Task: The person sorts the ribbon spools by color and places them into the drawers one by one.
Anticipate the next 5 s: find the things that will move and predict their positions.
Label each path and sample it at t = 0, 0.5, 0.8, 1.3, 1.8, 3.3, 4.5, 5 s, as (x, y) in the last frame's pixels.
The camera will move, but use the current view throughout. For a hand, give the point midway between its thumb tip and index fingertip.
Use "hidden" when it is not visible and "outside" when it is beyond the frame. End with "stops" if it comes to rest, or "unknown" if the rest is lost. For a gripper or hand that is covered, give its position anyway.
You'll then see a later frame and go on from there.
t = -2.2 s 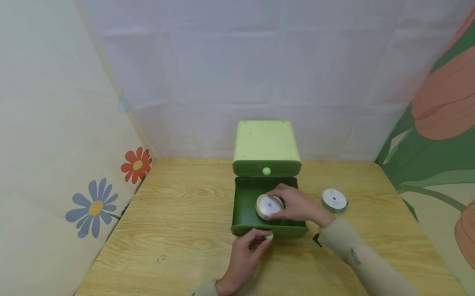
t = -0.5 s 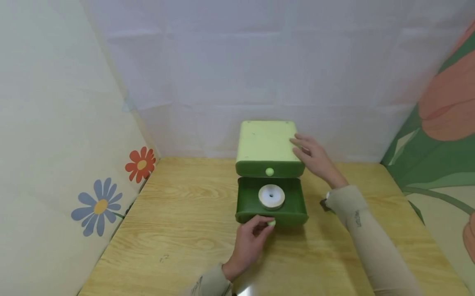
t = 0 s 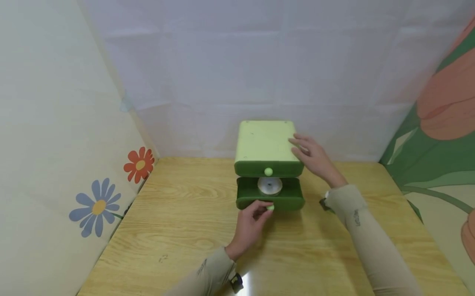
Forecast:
dark green drawer with round knob: (270, 197) (269, 191) (269, 189) (269, 185) stops
left hand: (265, 209) (264, 199) (264, 194) (263, 189) (263, 188) (260, 200) (261, 209) (261, 214)

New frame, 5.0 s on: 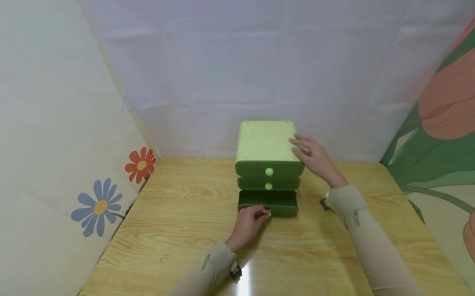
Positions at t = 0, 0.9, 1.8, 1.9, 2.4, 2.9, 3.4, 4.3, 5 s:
green ribbon spool: hidden hidden hidden hidden (334, 199) (336, 201) (336, 200) (326, 189) (317, 181)
left hand: (262, 214) (262, 223) (262, 229) stops

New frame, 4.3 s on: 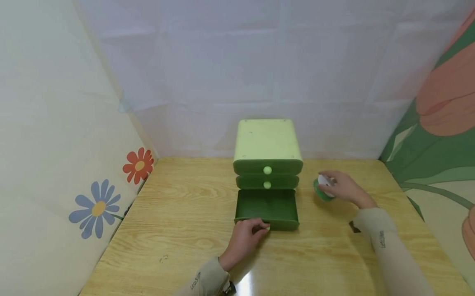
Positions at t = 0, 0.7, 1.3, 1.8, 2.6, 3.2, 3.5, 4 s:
green ribbon spool: (325, 187) (315, 179) (310, 179) (312, 189) (306, 196) (294, 201) (288, 201) (281, 207)
right hand: (310, 179) (306, 166) (302, 169) (298, 181) (294, 188) (284, 192) (280, 194) (281, 201)

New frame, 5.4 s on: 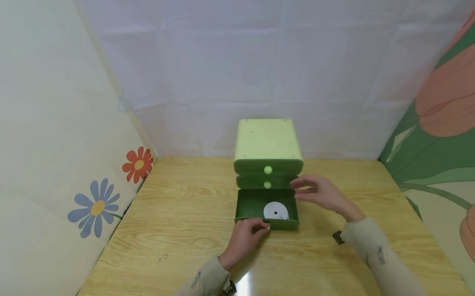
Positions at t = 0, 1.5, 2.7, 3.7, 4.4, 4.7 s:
dark green drawer with round knob: (267, 213) (268, 212) (268, 208) (267, 203) (267, 200) (267, 198)
left hand: (261, 228) (262, 226) (263, 218) (261, 209) (261, 203) (260, 202)
right hand: (285, 192) (279, 143) stops

